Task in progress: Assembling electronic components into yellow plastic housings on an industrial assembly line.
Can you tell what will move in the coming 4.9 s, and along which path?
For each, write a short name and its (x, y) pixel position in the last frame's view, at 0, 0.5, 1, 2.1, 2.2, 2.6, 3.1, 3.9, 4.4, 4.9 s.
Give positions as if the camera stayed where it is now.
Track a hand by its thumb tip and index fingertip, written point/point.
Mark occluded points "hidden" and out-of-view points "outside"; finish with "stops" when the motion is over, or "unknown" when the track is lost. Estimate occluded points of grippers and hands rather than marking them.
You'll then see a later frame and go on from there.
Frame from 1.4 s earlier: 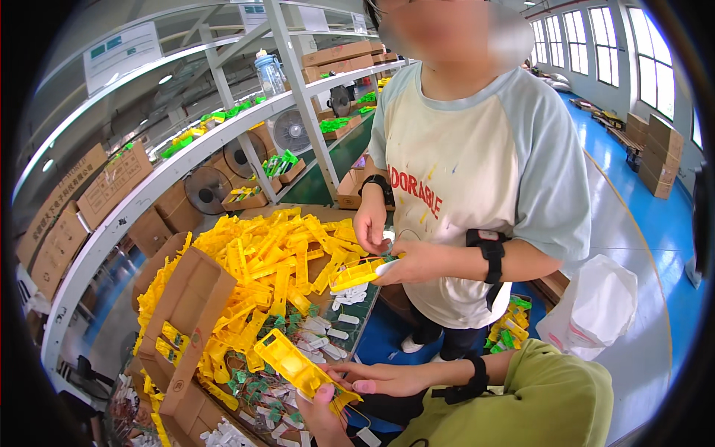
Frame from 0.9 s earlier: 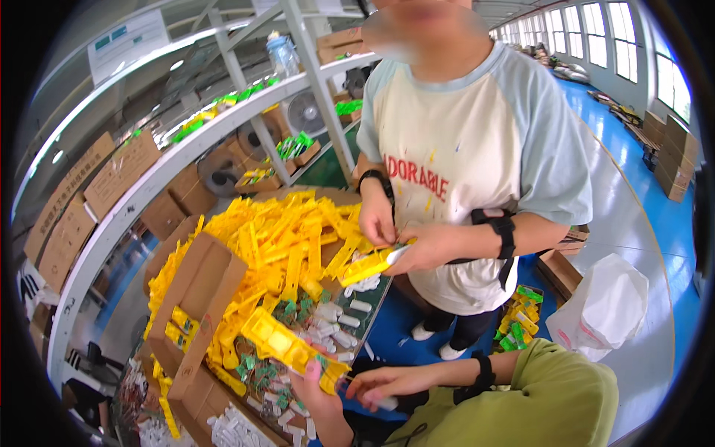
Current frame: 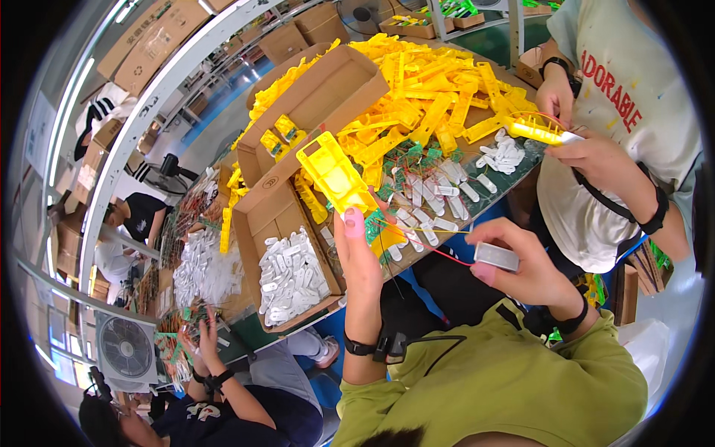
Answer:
yellow plastic housing with circuit board: (347, 192) (384, 227) (408, 226) (387, 220) (371, 199) (400, 178) (405, 177) (372, 202) (258, 157) (263, 161)
white wired module: (496, 257) (427, 215) (430, 206) hidden hidden hidden hidden hidden hidden hidden
left hand: (347, 207)/(366, 190) (371, 253)/(395, 237) (415, 251)/(410, 244) (369, 222)/(395, 223) (353, 203)/(382, 202) (379, 185)/(389, 173) (363, 207)/(369, 195) (383, 227)/(379, 216) (255, 156)/(258, 167) (281, 245)/(276, 244)
right hand: (477, 271)/(471, 235) (442, 242)/(427, 245) (443, 198)/(444, 224) (436, 172)/(408, 183) (439, 175)/(413, 182) (416, 206)/(399, 177) (413, 210)/(398, 185) (400, 226)/(385, 195) (399, 255)/(387, 248) (396, 241)/(387, 239)

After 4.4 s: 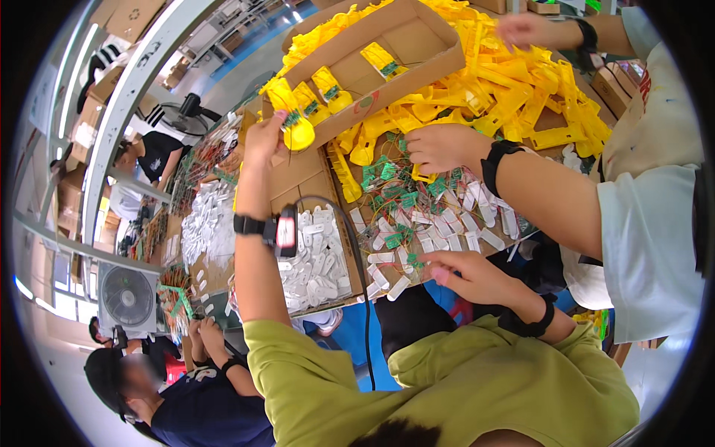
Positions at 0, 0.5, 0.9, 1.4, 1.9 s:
empty yellow plastic housing: (423, 170) (423, 170) (423, 170) (430, 141) (444, 140)
small white plastic cover: hidden hidden hidden (307, 233) (328, 249)
left hand: (286, 112)/(287, 123) (302, 218)/(297, 214) (317, 244)/(311, 239) (313, 234)/(309, 230) (325, 239)/(329, 230)
right hand: (438, 270)/(425, 255) (437, 249)/(427, 242) (426, 241)/(417, 232) (411, 161)/(433, 125) (455, 154)/(464, 115)

